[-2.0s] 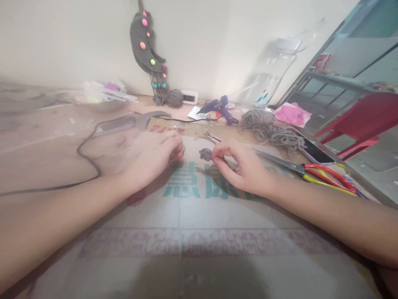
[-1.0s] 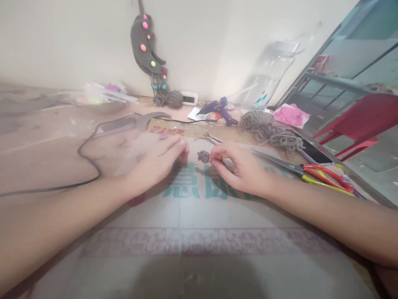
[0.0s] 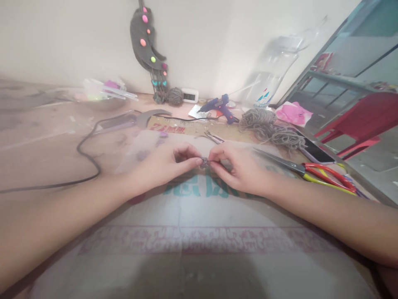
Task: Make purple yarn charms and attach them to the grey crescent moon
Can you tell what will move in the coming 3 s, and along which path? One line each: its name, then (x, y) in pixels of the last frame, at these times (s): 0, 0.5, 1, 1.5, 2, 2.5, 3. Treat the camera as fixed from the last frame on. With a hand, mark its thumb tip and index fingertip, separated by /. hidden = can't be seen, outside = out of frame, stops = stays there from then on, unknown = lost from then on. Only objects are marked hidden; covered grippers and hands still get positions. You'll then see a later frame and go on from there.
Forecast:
purple and grey yarn flower charm: (205, 164) (204, 162) (205, 161) (203, 155) (203, 155) (205, 157) (203, 162)
small pink thread snips: (215, 137) (215, 137) (215, 137) (215, 137) (215, 137) (220, 141) (232, 123)
left hand: (203, 162)/(202, 166) (202, 160)/(199, 165) (201, 158)/(197, 162) (199, 152)/(194, 158) (200, 152)/(195, 158) (200, 154)/(195, 161) (188, 140)/(191, 129)
right hand: (215, 163)/(213, 164) (219, 156)/(214, 144) (239, 114)/(247, 126) (237, 121)/(244, 119) (233, 130)/(236, 137) (228, 144)/(220, 138) (234, 129)/(230, 126)

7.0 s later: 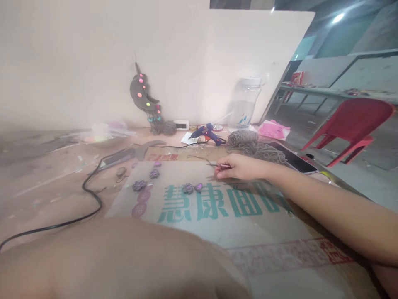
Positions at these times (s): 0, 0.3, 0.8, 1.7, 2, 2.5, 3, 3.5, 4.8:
purple and grey yarn flower charm: (190, 189) (190, 189) (188, 187) (185, 173) (187, 175) (187, 176) (192, 180) stops
small pink thread snips: (221, 166) (221, 147) (211, 159) (221, 183) (220, 189) (220, 183) (220, 183) (210, 173) (206, 176)
right hand: (218, 177)/(221, 177) (210, 156)/(217, 163) (208, 161)/(204, 163) (218, 192)/(210, 189) (220, 188)/(211, 188) (206, 194)/(201, 185) (207, 183)/(201, 175) (211, 175)/(205, 174) (208, 179)/(202, 177)

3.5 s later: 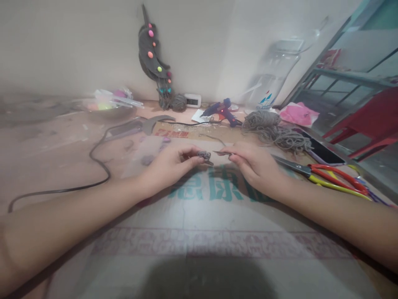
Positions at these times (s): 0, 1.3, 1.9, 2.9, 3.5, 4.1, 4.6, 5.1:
purple and grey yarn flower charm: (205, 156) (206, 159) (205, 157) (205, 158) (204, 158) (205, 156) (208, 158) (221, 152)
small pink thread snips: (226, 154) (221, 157) (221, 155) (220, 155) (220, 157) (223, 165) (240, 145) (251, 130)
left hand: (205, 160)/(207, 162) (206, 162)/(208, 166) (206, 161)/(206, 165) (207, 161)/(207, 164) (205, 161)/(205, 165) (206, 160)/(207, 161) (209, 163)/(207, 167) (209, 165)/(210, 148)
right hand: (229, 156)/(220, 155) (224, 160)/(216, 157) (226, 160)/(218, 155) (225, 160)/(217, 156) (223, 160)/(216, 155) (214, 172)/(206, 155) (227, 150)/(230, 153) (229, 140)/(225, 139)

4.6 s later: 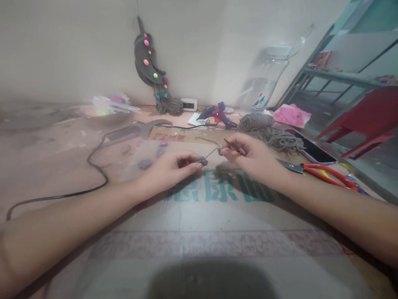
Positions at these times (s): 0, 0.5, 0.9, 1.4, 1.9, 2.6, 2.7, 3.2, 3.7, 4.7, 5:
purple and grey yarn flower charm: (203, 160) (214, 155) (206, 156) (203, 156) (203, 157) (203, 158) (203, 158) (203, 159) (203, 161) (204, 159) (201, 164)
small pink thread snips: (233, 147) (242, 133) (232, 116) (226, 114) (224, 130) (218, 155) (218, 156) (216, 158) (217, 158) (226, 149) (219, 157)
left hand: (204, 166)/(202, 169) (204, 167)/(205, 150) (204, 164)/(205, 154) (200, 161)/(205, 137) (203, 162)/(205, 164) (201, 160)/(200, 167) (201, 159)/(199, 167) (202, 160)/(199, 169) (203, 163)/(201, 169) (202, 160)/(200, 168) (202, 164)/(198, 161)
right hand: (221, 152)/(225, 155) (221, 143)/(218, 142) (213, 129)/(208, 131) (207, 129)/(202, 129) (212, 139)/(209, 138) (222, 160)/(215, 150) (222, 160)/(215, 150) (221, 162)/(215, 152) (221, 163)/(215, 154) (229, 155)/(218, 142) (221, 163)/(214, 150)

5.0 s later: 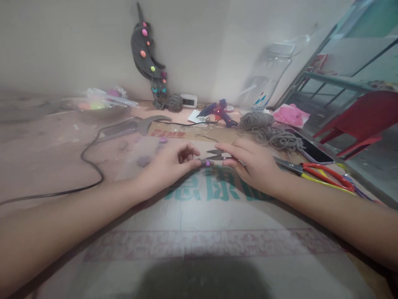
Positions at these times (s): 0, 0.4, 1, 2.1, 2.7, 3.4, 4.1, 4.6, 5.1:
purple and grey yarn flower charm: (203, 162) (205, 160) (204, 163) (208, 160) (204, 153) (197, 147) (197, 149) (198, 148) (207, 151)
small pink thread snips: (221, 155) (216, 160) (222, 144) (213, 150) (219, 153) (215, 149) stops
left hand: (204, 162)/(199, 159) (203, 158)/(199, 164) (200, 157)/(207, 145) (203, 160)/(206, 161) (201, 152)/(198, 157) (196, 145)/(194, 152) (197, 145)/(194, 153) (198, 146)/(194, 151) (203, 155)/(199, 157)
right hand: (224, 162)/(217, 148) (220, 165)/(212, 153) (225, 148)/(217, 141) (206, 178)/(200, 160) (225, 145)/(220, 148) (221, 158)/(208, 159) (224, 145)/(231, 165) (216, 166)/(223, 180) (209, 165)/(203, 159)

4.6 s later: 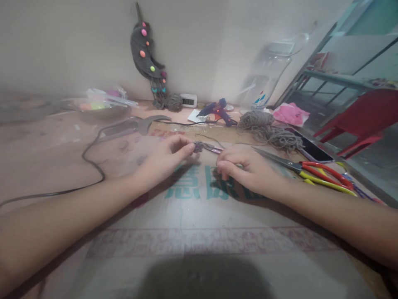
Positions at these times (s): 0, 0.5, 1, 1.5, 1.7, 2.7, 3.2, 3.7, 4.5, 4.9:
purple and grey yarn flower charm: (198, 147) (206, 150) (210, 154) (195, 140) (196, 141) (199, 147) (198, 146) (199, 149) stops
small pink thread snips: (214, 149) (214, 149) (214, 149) (214, 149) (214, 149) (215, 150) (223, 143) (216, 150) stops
left hand: (198, 145)/(194, 151) (202, 154)/(199, 156) (208, 163)/(205, 162) (196, 142)/(194, 149) (196, 143)/(195, 149) (199, 149)/(195, 154) (198, 148)/(192, 154) (198, 150)/(193, 157) stops
right hand: (215, 165)/(222, 178) (208, 164)/(203, 158) (209, 164)/(212, 167) (215, 162)/(218, 170) (220, 153)/(229, 170) (222, 153)/(217, 149) (231, 144)/(218, 135) (224, 151)/(215, 145) (223, 154)/(214, 148) (224, 155)/(214, 150)

